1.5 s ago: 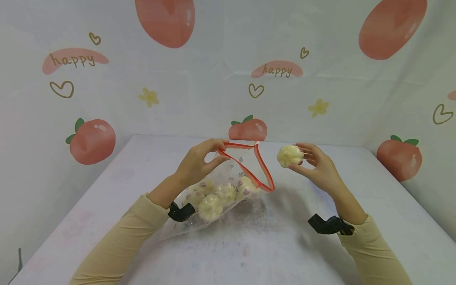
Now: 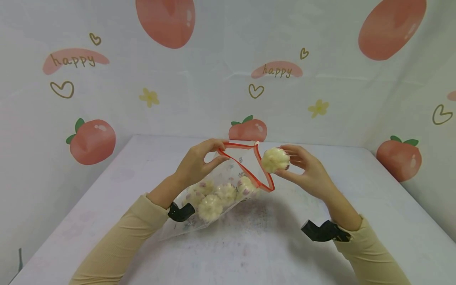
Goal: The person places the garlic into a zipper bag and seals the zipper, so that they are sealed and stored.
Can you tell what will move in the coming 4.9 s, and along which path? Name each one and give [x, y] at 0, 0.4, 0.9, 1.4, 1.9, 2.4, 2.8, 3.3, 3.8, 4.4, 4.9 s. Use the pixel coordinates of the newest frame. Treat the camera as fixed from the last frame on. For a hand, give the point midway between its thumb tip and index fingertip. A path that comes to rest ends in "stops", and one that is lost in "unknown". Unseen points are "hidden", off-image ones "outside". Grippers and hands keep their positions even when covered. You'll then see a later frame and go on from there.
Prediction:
garlic bulb: [275, 160] [269, 162] [264, 164] [260, 164] [255, 163] [249, 165] [245, 165] [243, 165] [244, 177] stops
left hand: [223, 157] [223, 157] [224, 157] [224, 157] [224, 157] [224, 157] [224, 157] [226, 156] [227, 156] [227, 158] [234, 165]
right hand: [278, 160] [271, 163] [267, 164] [261, 165] [257, 165] [251, 164] [248, 164] [244, 164] [241, 169] [258, 158] [257, 157]

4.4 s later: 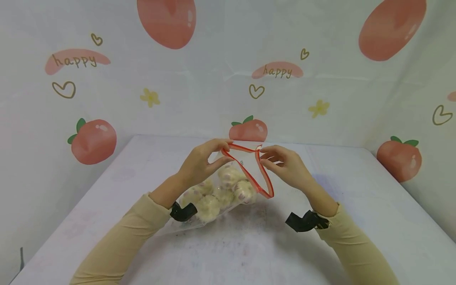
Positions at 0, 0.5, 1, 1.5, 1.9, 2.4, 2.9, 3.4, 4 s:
clear zipper bag with red seal: [222, 192] [225, 196] [223, 195] [224, 193] [227, 186] [230, 176] stops
left hand: [227, 158] [234, 165] [261, 193] [271, 220] [258, 210] [242, 205] [227, 211] [220, 217] [217, 218]
right hand: [259, 158] [257, 157] [260, 158] [263, 159] [271, 159] [280, 165] [282, 174] [282, 181] [282, 186]

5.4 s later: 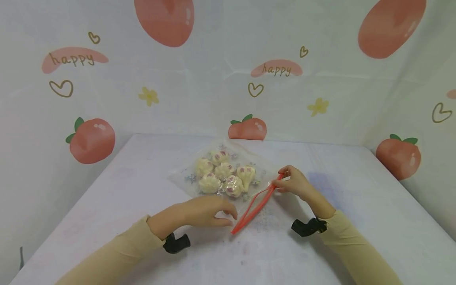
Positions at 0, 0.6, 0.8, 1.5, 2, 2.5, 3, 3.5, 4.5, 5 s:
left hand: [232, 224] [261, 172] [268, 163] [276, 157] [274, 158] [273, 160] [273, 160] [272, 159] [271, 157] [270, 156]
right hand: [274, 179] [277, 172] [279, 169] [275, 168] [275, 167] [274, 162] [274, 165] [273, 167] [273, 173] [272, 175]

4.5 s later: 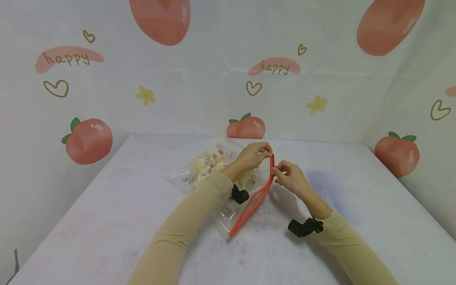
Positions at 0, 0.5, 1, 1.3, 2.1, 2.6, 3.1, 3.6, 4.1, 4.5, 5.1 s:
left hand: [270, 156] [269, 155] [267, 153] [267, 152] [264, 152] [264, 151] [263, 150] [262, 149] [261, 149] [260, 148] [258, 146]
right hand: [272, 172] [271, 174] [269, 177] [269, 178] [267, 181] [267, 183] [265, 185] [264, 187] [264, 189] [263, 191] [260, 195]

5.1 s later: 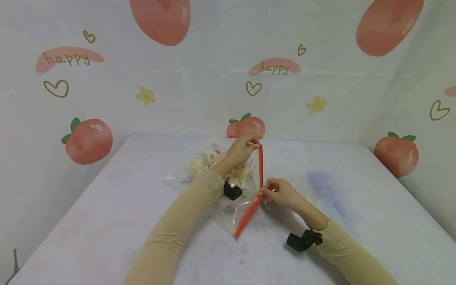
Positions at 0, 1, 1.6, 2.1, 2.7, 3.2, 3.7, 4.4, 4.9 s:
left hand: [258, 146] [256, 144] [252, 142] [252, 140] [250, 138] [249, 136] stops
right hand: [260, 194] [257, 201] [255, 204] [255, 207] [254, 210] [253, 212] [251, 216] [249, 222] [246, 228]

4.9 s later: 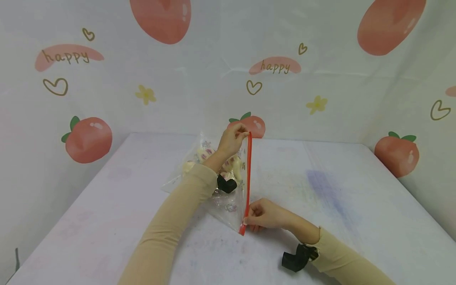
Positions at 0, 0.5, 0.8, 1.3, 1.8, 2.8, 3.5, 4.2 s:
clear zipper bag with red seal: [216, 182] [215, 182] [216, 182] [221, 183] [223, 182] [224, 182] [231, 184] [243, 185]
left hand: [247, 133] [247, 133] [252, 136] [258, 139] [216, 134] [180, 157] [189, 173] [197, 185]
right hand: [246, 227] [241, 233] [239, 235] [242, 234] [257, 204] [257, 187] [271, 180] [282, 179]

